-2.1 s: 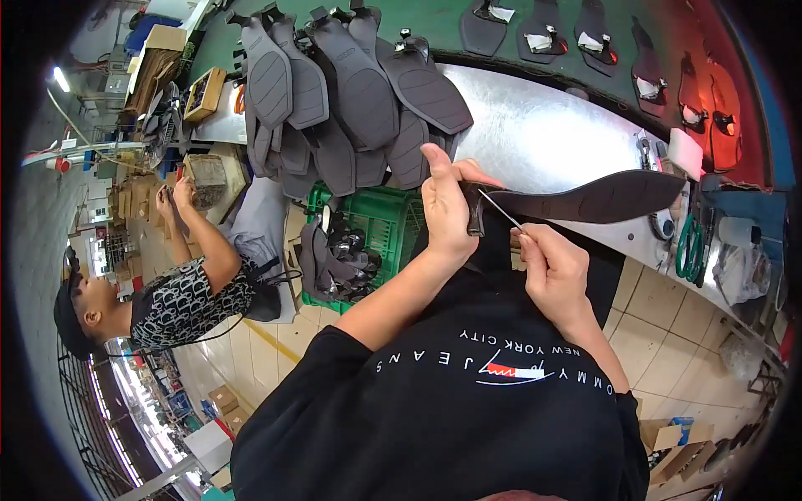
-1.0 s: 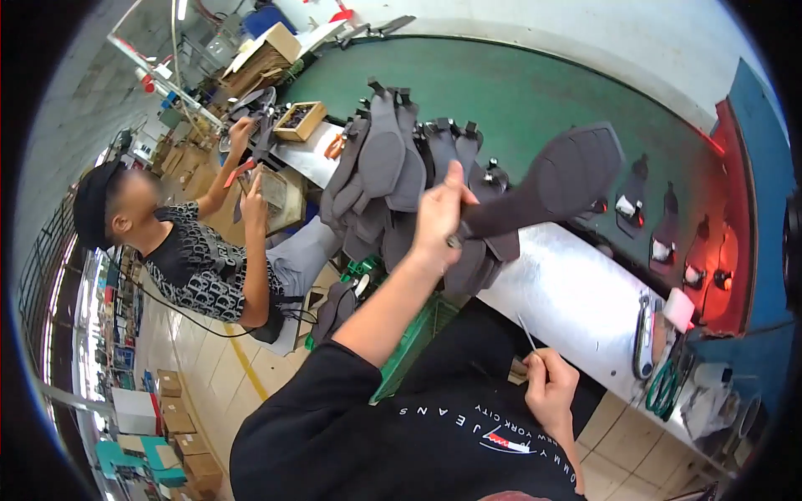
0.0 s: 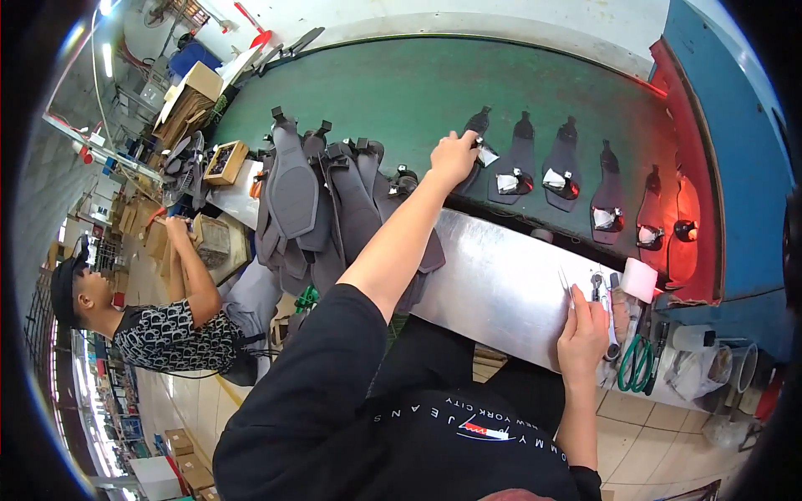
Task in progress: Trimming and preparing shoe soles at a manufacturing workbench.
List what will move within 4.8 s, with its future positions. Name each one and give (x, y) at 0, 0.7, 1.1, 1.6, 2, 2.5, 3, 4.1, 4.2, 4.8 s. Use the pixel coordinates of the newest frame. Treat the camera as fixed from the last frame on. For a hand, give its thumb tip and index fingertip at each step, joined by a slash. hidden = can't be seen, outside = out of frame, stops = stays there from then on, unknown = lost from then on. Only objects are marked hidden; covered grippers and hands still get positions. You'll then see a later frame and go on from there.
wooden-handled awl: (571, 301) (570, 312) (570, 320) stops
dark heeled shoe sole: (472, 148) (478, 353) (493, 359) (483, 371) (483, 374) (487, 379) (487, 378) (487, 367) stops
left hand: (477, 155)/(476, 137) (490, 309)/(502, 287) (452, 340)/(464, 318) (450, 348)/(462, 325) (449, 355)/(460, 332) (451, 364)/(466, 341) (443, 356)/(462, 337) (458, 353)/(482, 328) stops
right hand: (576, 312)/(577, 291) (554, 319)/(536, 283) (492, 380)/(517, 358) (483, 387)/(497, 354) (484, 389)/(496, 355) (478, 388)/(490, 353) (477, 387)/(489, 355) (482, 375)/(484, 364) (482, 378)/(482, 365) (474, 381)/(481, 371)

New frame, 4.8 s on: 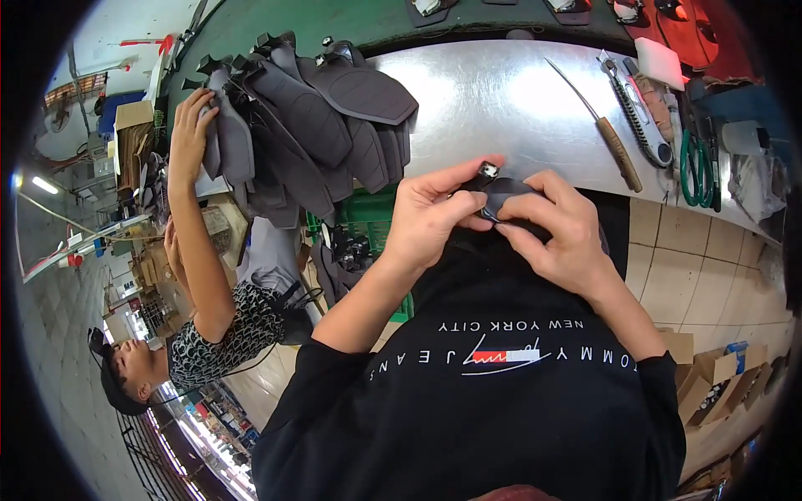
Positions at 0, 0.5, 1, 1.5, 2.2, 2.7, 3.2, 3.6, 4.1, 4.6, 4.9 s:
wooden-handled awl: (599, 123) (599, 123) (599, 123) (599, 123) (498, 184) (520, 188) (510, 194) (478, 201) (489, 187) (494, 182) (538, 180)
dark heeled shoe sole: (514, 200) (503, 207) (510, 212) (499, 210) (496, 79) (529, 124) (522, 137) (533, 150) (464, 50) (513, 61) (497, 98)
left hand: (478, 195)/(492, 159) (462, 185)/(489, 167) (491, 197)/(499, 194) (484, 201)/(484, 201) (427, 135)/(445, 134) (425, 136)/(457, 147) (374, 139)/(440, 149) (360, 137)/(433, 159) (390, 122)/(442, 127) (440, 113)/(473, 100) (487, 145)/(501, 98)
right hand: (511, 231)/(512, 213) (515, 216)/(529, 208) (519, 213)/(533, 213) (510, 210)/(521, 205) (515, 191)/(501, 140) (515, 185)/(491, 166) (504, 191)/(481, 178) (488, 211)/(480, 203) (498, 195)/(498, 196) (496, 195)/(485, 144) (538, 187)/(514, 139)

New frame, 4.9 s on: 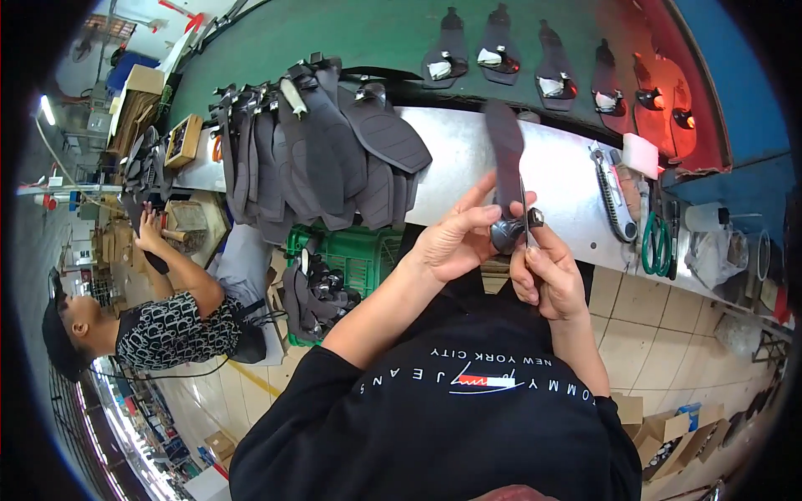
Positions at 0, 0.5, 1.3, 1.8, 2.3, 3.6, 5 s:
wooden-handled awl: (528, 240) (521, 237) (558, 243) (552, 249) (528, 162) (367, 133) (589, 189)
dark heeled shoe sole: (508, 169) (441, 138) hidden hidden hidden hidden hidden
dark heeled shoe sole: (445, 53) (445, 53) (445, 53) (445, 53) (445, 53) (445, 53) (426, 43)
dark shoe sole with pale heel patch: (381, 74) (381, 74) (381, 74) (381, 71) (237, 139) (209, 156) (209, 156)
pile of dark shoe soles: (320, 150) (320, 150) (320, 150) (320, 150) (320, 150) (262, 150) (255, 153)
left hand: (495, 205)/(508, 169) (505, 240)/(495, 165) (312, 77)/(328, 68) (387, 44)/(390, 39) (228, 183)/(237, 162) (347, 170)/(309, 126) (423, 55)/(400, 43)
right hand: (528, 246)/(513, 205) (520, 241)/(510, 207) (557, 215)/(541, 197) (550, 231)/(536, 218) (511, 155)/(508, 133) (349, 142)/(354, 144) (588, 200)/(584, 183)

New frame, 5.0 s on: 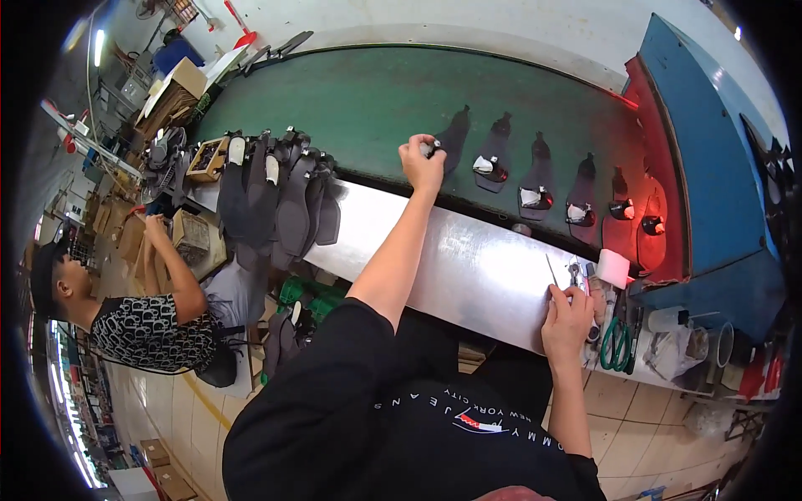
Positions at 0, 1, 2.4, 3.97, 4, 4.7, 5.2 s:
dark heeled shoe sole: (447, 143) (491, 340) (469, 361) (476, 364) (476, 364) (470, 354) (471, 350)
left hand: (442, 155)/(425, 138) (445, 330)/(460, 314) (433, 357)/(450, 333) (434, 356)/(456, 338) (434, 358)/(458, 339) (443, 345)/(468, 324) (448, 349)/(468, 319)
right hand: (557, 303)/(556, 289) (490, 368)/(507, 327) (472, 379)/(477, 346) (473, 375)/(478, 346) (473, 375)/(479, 346) (473, 366)/(474, 356) (471, 364)/(471, 354)

